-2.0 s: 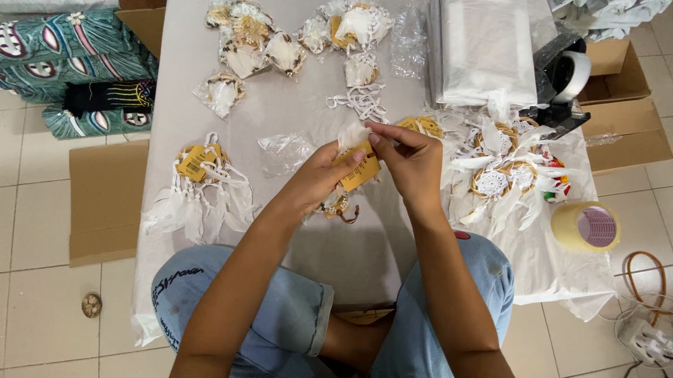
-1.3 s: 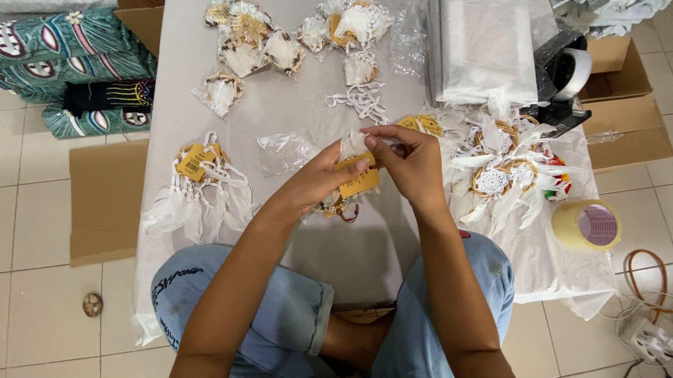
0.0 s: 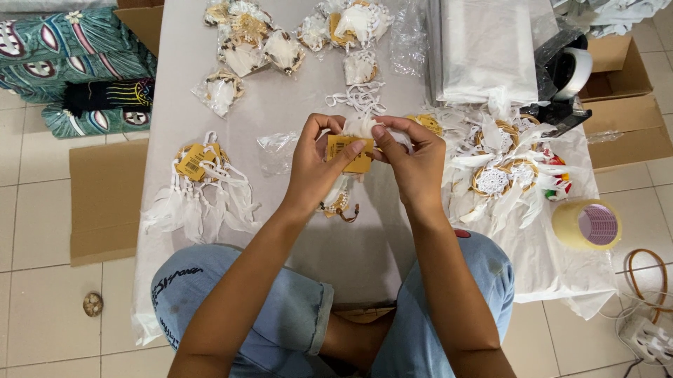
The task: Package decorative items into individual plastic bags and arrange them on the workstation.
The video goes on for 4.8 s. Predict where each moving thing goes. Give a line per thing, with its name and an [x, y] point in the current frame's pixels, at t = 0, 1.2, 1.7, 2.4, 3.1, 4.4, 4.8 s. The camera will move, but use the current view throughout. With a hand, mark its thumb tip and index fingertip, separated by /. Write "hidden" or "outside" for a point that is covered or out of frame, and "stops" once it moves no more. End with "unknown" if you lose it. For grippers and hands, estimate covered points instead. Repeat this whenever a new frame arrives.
small feathered dreamcatcher with yellow tag: [349, 152] [339, 150] [334, 148] [338, 160] [344, 164] [366, 124] [358, 128]
left hand: [361, 144]/[338, 135] [348, 129]/[347, 109] [339, 126]/[342, 108] [358, 145]/[332, 102] [366, 145]/[306, 80] [359, 150]/[357, 138] [356, 152]/[352, 138]
right hand: [374, 124]/[378, 118] [368, 137]/[358, 124] [358, 139]/[364, 125] [357, 150]/[344, 130] [352, 162]/[348, 152] [379, 129]/[379, 129] [372, 134]/[374, 129]

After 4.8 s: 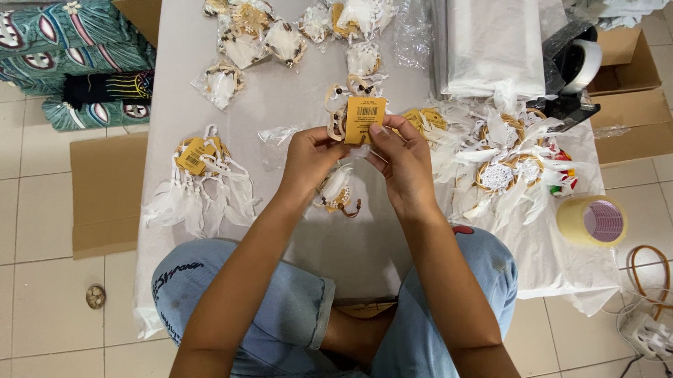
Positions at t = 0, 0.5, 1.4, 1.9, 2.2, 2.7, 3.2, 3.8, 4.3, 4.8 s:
small feathered dreamcatcher with yellow tag: [359, 120] [372, 116] [385, 110] [364, 125] [368, 125] [361, 135] [363, 144] [366, 144] [373, 152] [376, 128]
small clear plastic bag: [273, 146] [273, 146] [308, 149] [328, 147] [335, 144] [340, 148] hidden hidden hidden [334, 152]
left hand: [357, 144]/[353, 130] [346, 141]/[346, 112] [306, 164]/[302, 118] [326, 158]/[333, 132] [330, 151]/[335, 128] [338, 146]/[339, 117] [342, 152]/[354, 119] [347, 149]/[360, 115] [359, 144]/[375, 123] [362, 148]/[328, 74]
right hand: [373, 126]/[375, 120] [387, 122]/[389, 117] [397, 116]/[397, 111] [375, 132]/[380, 121] [384, 129]/[387, 119] [373, 139]/[376, 125] [374, 142]/[372, 130] [375, 144]/[376, 129] [375, 148]/[390, 111] [390, 124]/[394, 117]

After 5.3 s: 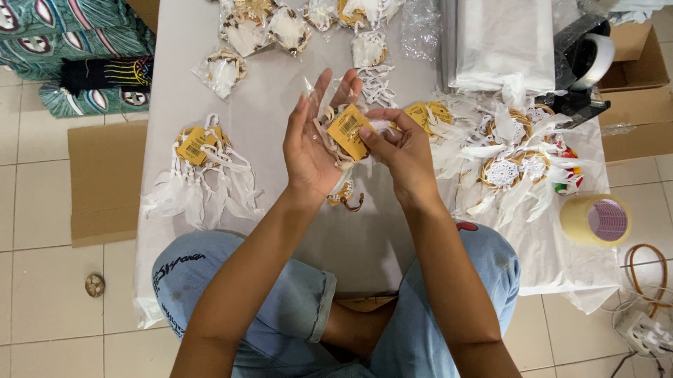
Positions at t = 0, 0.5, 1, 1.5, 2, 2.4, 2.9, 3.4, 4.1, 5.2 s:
small feathered dreamcatcher with yellow tag: [349, 132] [347, 130] [337, 132] [333, 123] [322, 121] [321, 119] [324, 119] [322, 114] [342, 152] [345, 140]
small clear plastic bag: [319, 116] [314, 109] [307, 107] [306, 110] [310, 113] [314, 114] [318, 116] [322, 115] [342, 150] [350, 135]
left hand: [301, 95]/[325, 68] [322, 111]/[336, 93] [318, 103]/[334, 90] [314, 106]/[334, 95] [317, 104]/[338, 100] [322, 104]/[347, 102] [326, 105]/[353, 102] [331, 104]/[357, 101] [355, 172]/[357, 156] [361, 156]/[362, 127]
right hand: [362, 131]/[370, 115] [361, 125]/[378, 123] [342, 158]/[351, 122] [337, 143]/[352, 125] [342, 152]/[339, 136] [344, 150]/[332, 145] [353, 151]/[340, 144] [344, 138]/[345, 125] [358, 143]/[350, 138] [391, 130]/[364, 115]

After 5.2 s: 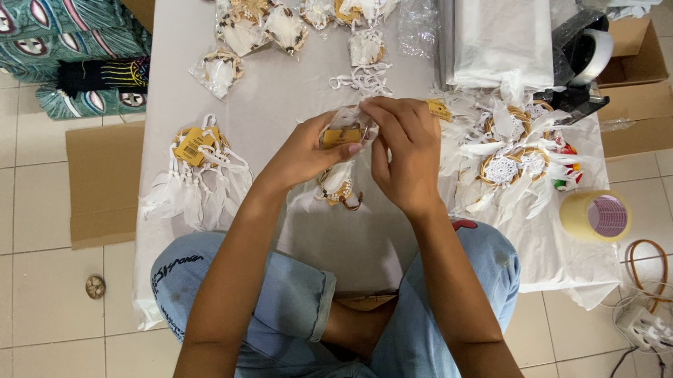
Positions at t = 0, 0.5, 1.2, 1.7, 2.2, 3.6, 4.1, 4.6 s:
small feathered dreamcatcher with yellow tag: [343, 135] [342, 137] [342, 140] [346, 147] [349, 151] stops
small clear plastic bag: [347, 130] [347, 132] [346, 135] [350, 145] [354, 146] stops
left hand: [359, 151]/[359, 123] [362, 152]/[367, 118] [366, 150]/[372, 124] [369, 160]/[382, 123] [365, 164]/[375, 135] [373, 148]/[376, 109] stops
right hand: [388, 124]/[361, 109] [363, 135]/[356, 114] [350, 132]/[355, 125] [341, 140]/[345, 141] [351, 132]/[356, 122] [382, 131]/[374, 134] [407, 121]/[390, 117] [376, 127]/[368, 126]

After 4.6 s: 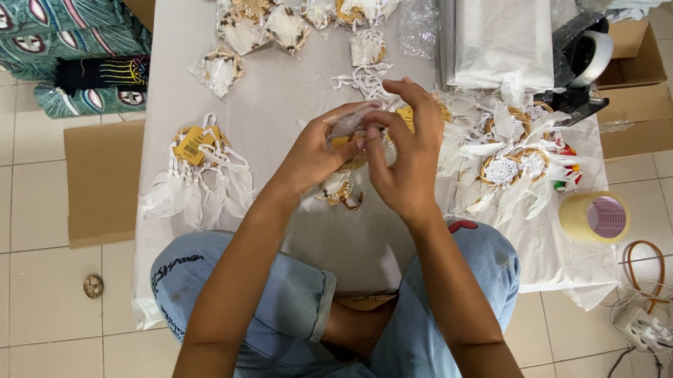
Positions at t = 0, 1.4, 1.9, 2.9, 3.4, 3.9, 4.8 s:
small feathered dreamcatcher with yellow tag: [352, 146] [362, 157] [359, 159] [355, 160] [356, 158] [350, 159] [346, 158]
left hand: [371, 146]/[380, 107] [368, 114]/[385, 111] [358, 110]/[373, 108] [351, 103]/[372, 111] [353, 105]/[374, 112] [359, 112]/[365, 117] [349, 101]/[364, 114]
right hand: [376, 125]/[367, 124] [382, 117]/[393, 114] [381, 116]/[380, 122] [379, 124]/[373, 132] [390, 115]/[394, 107] [370, 121]/[373, 125] [362, 137]/[350, 135]

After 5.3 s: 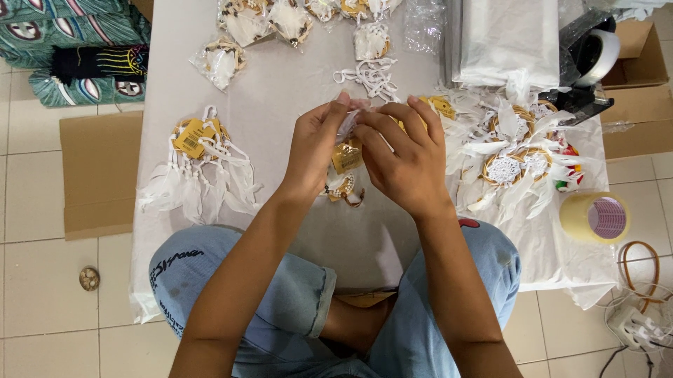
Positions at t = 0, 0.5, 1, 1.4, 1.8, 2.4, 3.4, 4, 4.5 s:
small feathered dreamcatcher with yellow tag: [347, 153] [352, 150] [359, 150] [352, 154] [351, 155] [352, 159] [367, 152] stops
small clear plastic bag: [348, 143] [357, 140] [364, 141] [356, 145] [354, 145] [355, 151] [371, 144] stops
left hand: [352, 88]/[369, 115] [351, 95]/[371, 105] [367, 104]/[381, 113] [365, 105]/[371, 112] [364, 104]/[373, 112] [363, 105]/[371, 118] [369, 140]/[379, 112] [351, 128]/[346, 128] [345, 127]/[339, 128]
right hand: [367, 127]/[358, 133] [392, 119]/[382, 110] [389, 110]/[391, 118] [377, 117]/[378, 126] [364, 126]/[366, 138] [360, 137]/[360, 134] [382, 120]/[396, 111] [401, 138]/[402, 140] [409, 137]/[405, 144]

